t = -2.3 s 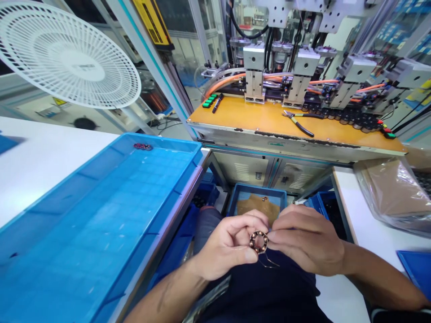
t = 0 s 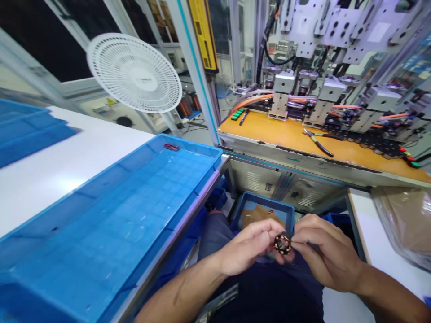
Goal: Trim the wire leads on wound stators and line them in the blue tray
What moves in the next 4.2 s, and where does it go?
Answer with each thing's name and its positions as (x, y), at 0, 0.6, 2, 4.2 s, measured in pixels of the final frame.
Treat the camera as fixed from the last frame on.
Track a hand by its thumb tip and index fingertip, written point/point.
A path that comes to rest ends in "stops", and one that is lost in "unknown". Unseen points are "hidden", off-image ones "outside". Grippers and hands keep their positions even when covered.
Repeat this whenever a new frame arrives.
copper-wound stator: (283, 243) (289, 241) (292, 229) (254, 212)
left hand: (267, 238)/(285, 243) (263, 242)/(275, 223) (262, 207)/(264, 201) (252, 220)/(258, 217)
right hand: (298, 241)/(293, 245) (298, 239)/(298, 245) (291, 232)/(296, 226) unknown

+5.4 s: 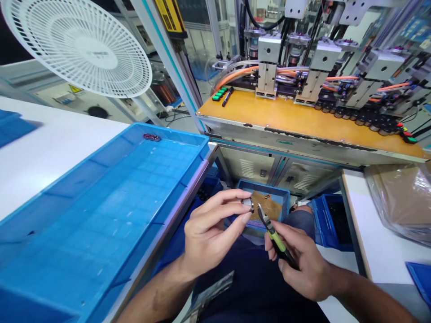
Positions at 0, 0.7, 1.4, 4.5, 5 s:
copper-wound stator: (248, 205) (249, 211) (248, 214) hidden hidden
green and black cutting pliers: (275, 236) (284, 232) (276, 245) (294, 101) hidden
left hand: (247, 213)/(253, 211) (246, 222)/(239, 217) (244, 228)/(226, 219) unknown
right hand: (277, 259)/(268, 220) (288, 259)/(276, 219) (292, 278)/(278, 231) outside/(430, 252) unknown

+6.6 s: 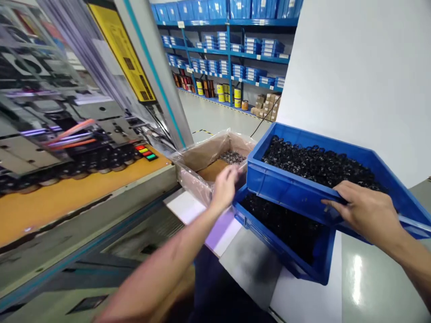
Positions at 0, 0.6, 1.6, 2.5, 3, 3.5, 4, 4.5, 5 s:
blue bin heaped with black caps: (327, 177) (322, 171) (310, 165) stops
blue bin partly filled with black caps: (286, 231) (293, 231) (279, 214) stops
bare metal stator core: hidden hidden hidden hidden hidden (221, 146) (194, 218) (196, 244) (197, 241)
black plastic end cap: hidden hidden hidden hidden hidden hidden (223, 207) (208, 242) (206, 245)
left hand: (239, 165)/(243, 163) (243, 210)/(244, 199) (256, 305)/(263, 264) unknown

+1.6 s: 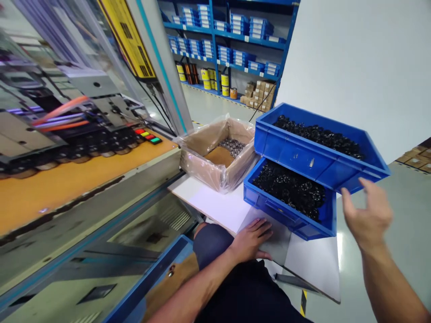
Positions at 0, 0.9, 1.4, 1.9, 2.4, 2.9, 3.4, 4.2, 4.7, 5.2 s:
bare metal stator core: hidden hidden hidden (230, 126) (228, 182) (234, 202) (233, 201) (232, 208) (229, 210) (225, 212)
black plastic end cap: hidden hidden hidden hidden (250, 173) (245, 200) (243, 202) (237, 207) (234, 208) (231, 209)
right hand: (342, 190)/(359, 175) (273, 190)/(270, 195) unknown

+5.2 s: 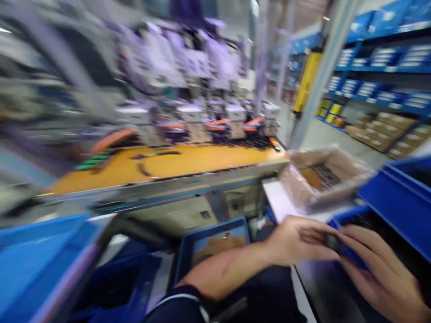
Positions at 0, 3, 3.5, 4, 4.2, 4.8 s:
bare metal stator core: (331, 241) hidden hidden (337, 253) (341, 253) (334, 253)
black plastic end cap: (338, 243) hidden hidden (349, 258) (349, 257) (341, 257)

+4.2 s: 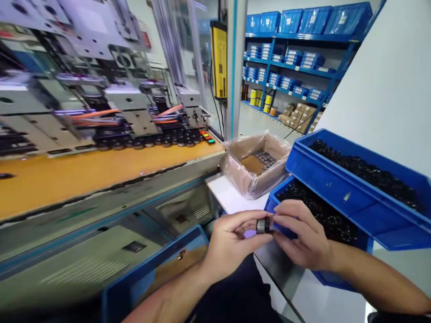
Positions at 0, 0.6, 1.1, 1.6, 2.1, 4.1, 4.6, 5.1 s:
bare metal stator core: (261, 225) (259, 227) (261, 236) (267, 222) (264, 226) hidden (258, 193) (258, 217)
black plastic end cap: (267, 225) (264, 228) (263, 232) (269, 219) (265, 222) hidden (262, 194) hidden
black plastic end cap: hidden hidden hidden hidden hidden hidden (292, 183) (267, 217)
left hand: (271, 238)/(268, 215) (269, 245)/(266, 217) (270, 249)/(268, 228) (265, 230)/(265, 209) (268, 235)/(270, 219) unknown
right hand: (277, 229)/(270, 223) (268, 233)/(264, 221) (273, 237)/(264, 232) (270, 230)/(265, 220) (268, 233)/(263, 222) (297, 205)/(299, 206) (295, 184)/(291, 183) (272, 217)/(271, 213)

